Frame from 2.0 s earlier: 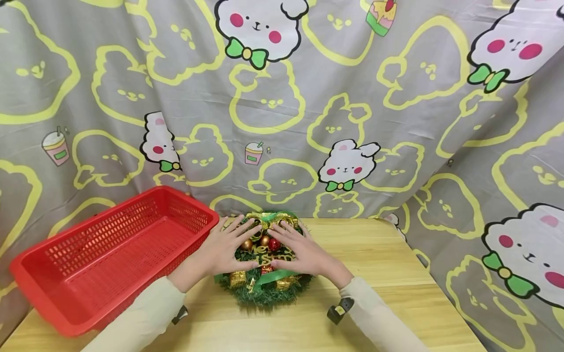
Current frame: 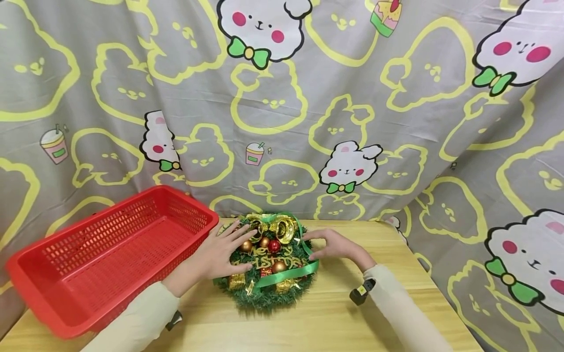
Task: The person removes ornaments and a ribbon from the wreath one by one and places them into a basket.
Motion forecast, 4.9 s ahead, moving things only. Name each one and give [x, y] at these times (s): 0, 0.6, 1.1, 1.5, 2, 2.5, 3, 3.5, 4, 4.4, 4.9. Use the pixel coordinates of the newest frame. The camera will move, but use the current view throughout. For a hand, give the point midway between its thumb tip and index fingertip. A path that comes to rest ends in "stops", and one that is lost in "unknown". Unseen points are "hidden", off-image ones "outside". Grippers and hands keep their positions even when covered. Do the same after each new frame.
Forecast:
right hand: [306, 251] [302, 258] [302, 256] [298, 257] [296, 260] stops

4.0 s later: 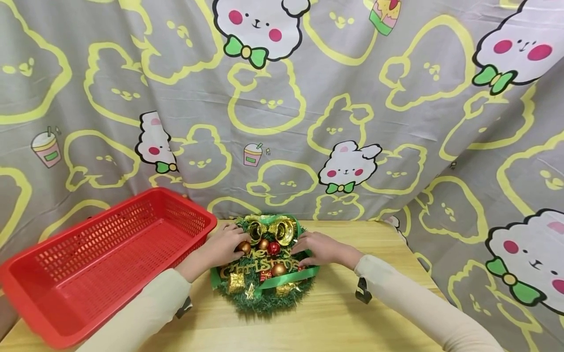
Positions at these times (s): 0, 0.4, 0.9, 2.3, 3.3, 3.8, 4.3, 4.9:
copper-gold ball ornament: [244, 246] [244, 245] [245, 244] [225, 211] [169, 193] [162, 200] [155, 206] [160, 215]
left hand: [246, 250] [247, 250] [246, 247] [226, 213] [169, 193] [160, 203] [154, 210] [160, 218]

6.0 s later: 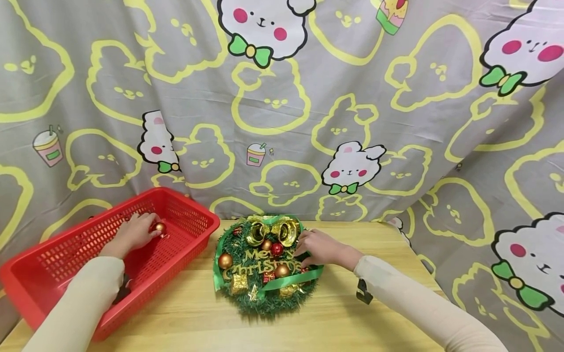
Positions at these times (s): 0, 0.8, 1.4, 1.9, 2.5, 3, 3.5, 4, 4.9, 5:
left hand: [157, 230] [157, 225] [171, 195] [205, 189] [239, 220] [235, 250] [227, 261] [228, 265] [229, 260] [229, 256]

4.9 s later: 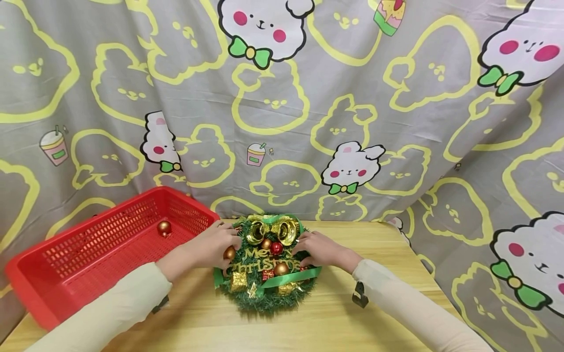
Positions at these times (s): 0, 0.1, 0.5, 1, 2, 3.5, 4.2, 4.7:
copper-gold ball ornament: [229, 253] [228, 249] [220, 228] [199, 210] [155, 209] [146, 232] [146, 234] [151, 232]
left hand: [229, 258] [229, 254] [222, 232] [200, 214] [157, 214] [147, 235] stops

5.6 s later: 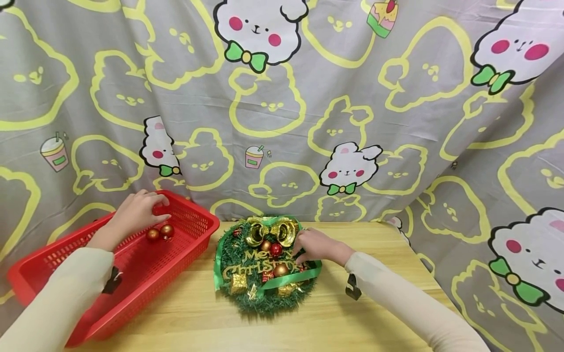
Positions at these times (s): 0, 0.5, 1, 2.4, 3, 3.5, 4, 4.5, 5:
copper-gold ball ornament: [280, 271] [280, 271] [280, 271] [280, 271] [282, 270] [281, 269] [279, 264] [272, 252] [258, 240]
left hand: [166, 215] [197, 208] [238, 222] [284, 269] [284, 274] [285, 274] [282, 268] [274, 257] [260, 244]

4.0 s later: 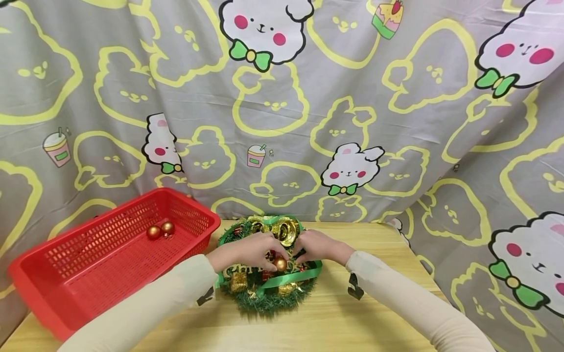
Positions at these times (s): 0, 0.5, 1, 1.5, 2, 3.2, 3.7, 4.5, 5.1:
copper-gold ball ornament: [280, 263] [273, 252] [260, 240] [238, 228] [217, 222] [182, 213] [159, 214] [141, 229] [143, 236]
left hand: [283, 268] [275, 256] [262, 243] [239, 231] [217, 226] [182, 218] [157, 219] [139, 234] [139, 240]

